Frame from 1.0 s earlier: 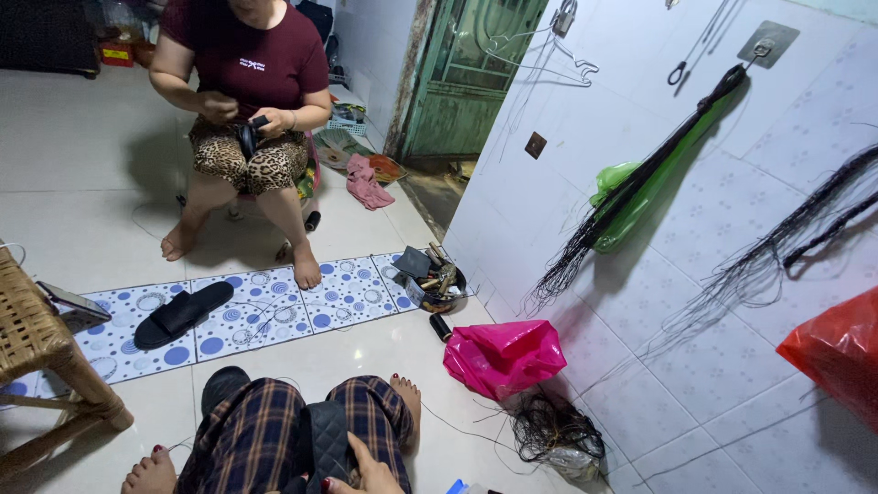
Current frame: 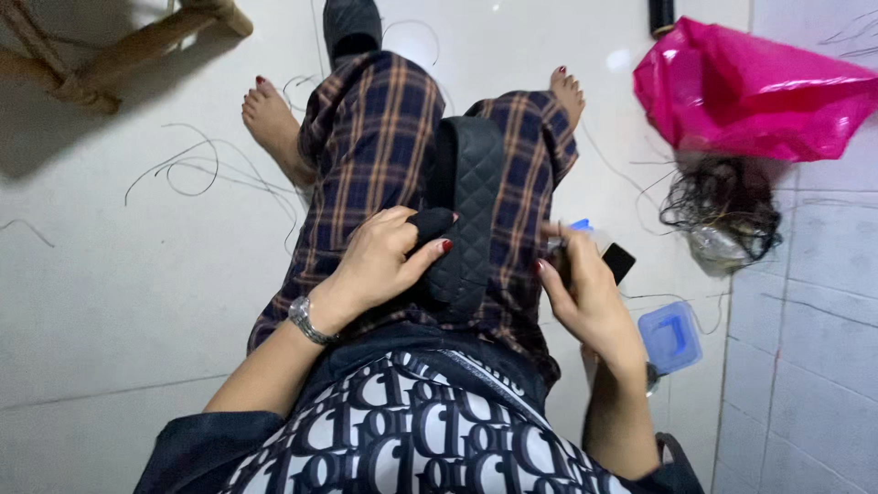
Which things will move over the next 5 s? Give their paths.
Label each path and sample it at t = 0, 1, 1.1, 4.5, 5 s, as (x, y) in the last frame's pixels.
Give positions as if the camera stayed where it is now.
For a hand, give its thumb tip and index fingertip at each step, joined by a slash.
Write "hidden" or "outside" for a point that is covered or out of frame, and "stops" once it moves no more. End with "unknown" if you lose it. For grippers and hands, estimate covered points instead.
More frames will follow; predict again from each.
black quilted slide sandal: (464, 213) (468, 212) (468, 210) outside (353, 21)
wooden-handled awl: (553, 247) (509, 273) (509, 272) outside outside
left hand: (439, 253)/(412, 258) (447, 265)/(404, 264) (447, 265)/(404, 266) outside/(355, 50) (365, 15)/(363, 67)
right hand: (538, 272)/(546, 228) (512, 302)/(480, 274) (515, 302)/(482, 276) unknown

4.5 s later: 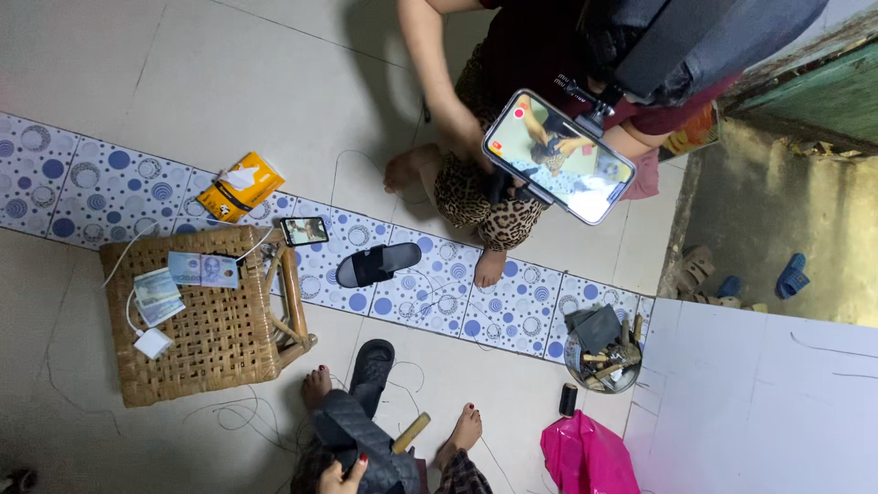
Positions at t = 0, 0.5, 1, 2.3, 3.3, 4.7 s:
black quilted slide sandal: (364, 442) (365, 446) (362, 453) (369, 372) outside outside
left hand: (370, 458)/(359, 472) (371, 457)/(361, 470) (370, 463)/(357, 489) (353, 385)/(340, 378) outside outside

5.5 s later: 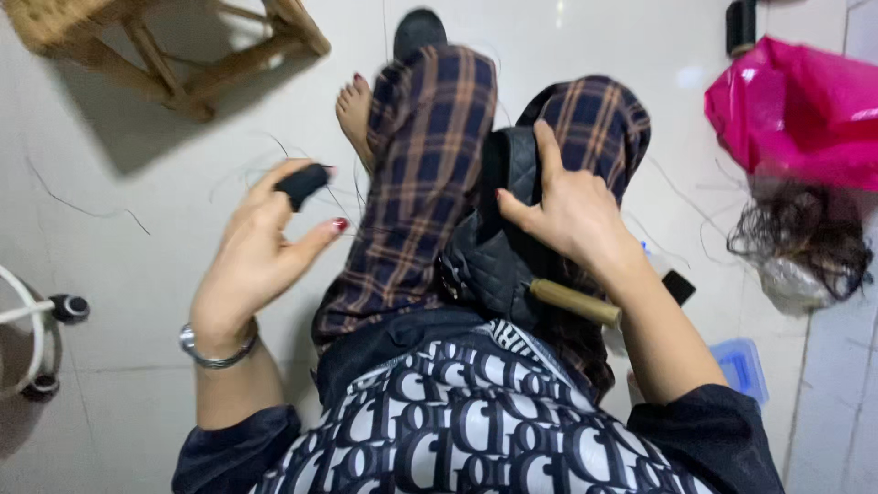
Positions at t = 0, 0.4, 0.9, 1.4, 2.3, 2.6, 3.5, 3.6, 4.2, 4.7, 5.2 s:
black quilted slide sandal: (501, 233) (510, 250) (516, 272) (515, 281) (513, 268) (520, 254) (511, 267) (510, 267) (504, 269) (498, 268) (511, 278)
black stitching thread: (336, 200) hidden hidden hidden hidden hidden (443, 310) (440, 306) (466, 269) (464, 255) (481, 266)
left hand: (336, 224)/(320, 186) (433, 279)/(397, 289) (435, 323)/(410, 318) (433, 327)/(410, 330) (430, 318)/(401, 321) (436, 297)/(413, 302) (422, 328)/(427, 292) (416, 313)/(429, 296) (467, 284)/(469, 267) (461, 267)/(461, 247) (475, 275)/(474, 260)
right hand: (499, 197)/(542, 123) (505, 225)/(545, 150) (493, 308)/(555, 212) (498, 323)/(555, 222) (505, 308)/(551, 209) (509, 289)/(559, 207) (514, 257)/(575, 177) (512, 254)/(566, 174) (701, 451)/(729, 469) (511, 225)/(536, 174) (503, 286)/(500, 262)

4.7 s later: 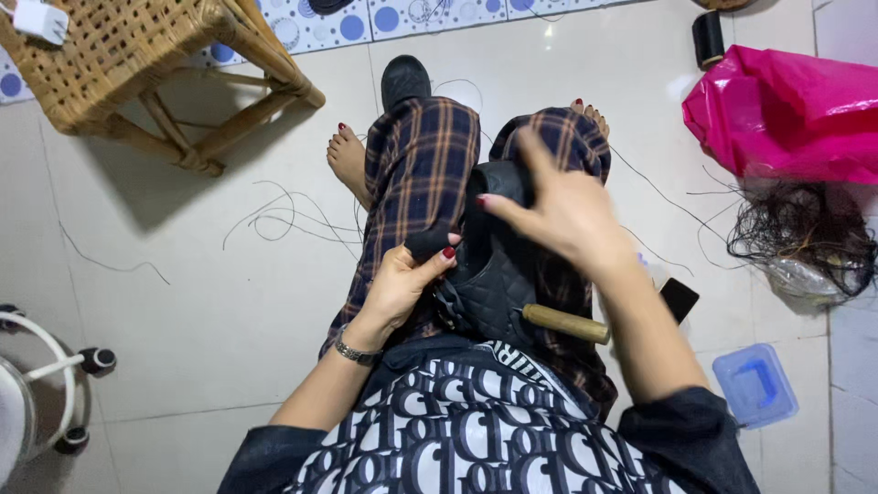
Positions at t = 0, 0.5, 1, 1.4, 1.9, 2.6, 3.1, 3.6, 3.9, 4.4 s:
black quilted slide sandal: (491, 257) (500, 260) (499, 248) (511, 253) (503, 251) (509, 249) (506, 249) (491, 247) (504, 238) (492, 259)
wooden-handled awl: (565, 322) (565, 322) (544, 324) (556, 328) (568, 329) (571, 327) (570, 316) stops
black stitching thread: (457, 246) (470, 249) (466, 251) (452, 247) (433, 243) hidden hidden (432, 273) (472, 266) (452, 255)
left hand: (455, 256)/(455, 239) (467, 261)/(466, 248) (453, 264)/(445, 258) (477, 299)/(453, 299) (395, 231)/(390, 230) (499, 298)/(451, 298) (439, 291)/(441, 282) (424, 291)/(439, 273) (466, 283)/(472, 269) (440, 274)/(440, 266)
right hand: (491, 204)/(511, 163) (489, 260)/(486, 240) (534, 351)/(533, 331) (550, 356)/(539, 321) (575, 368)/(553, 318) (579, 364)/(546, 319) (512, 279)/(540, 195) (491, 251)/(516, 168) (485, 276)/(481, 258) (481, 219)/(494, 170)

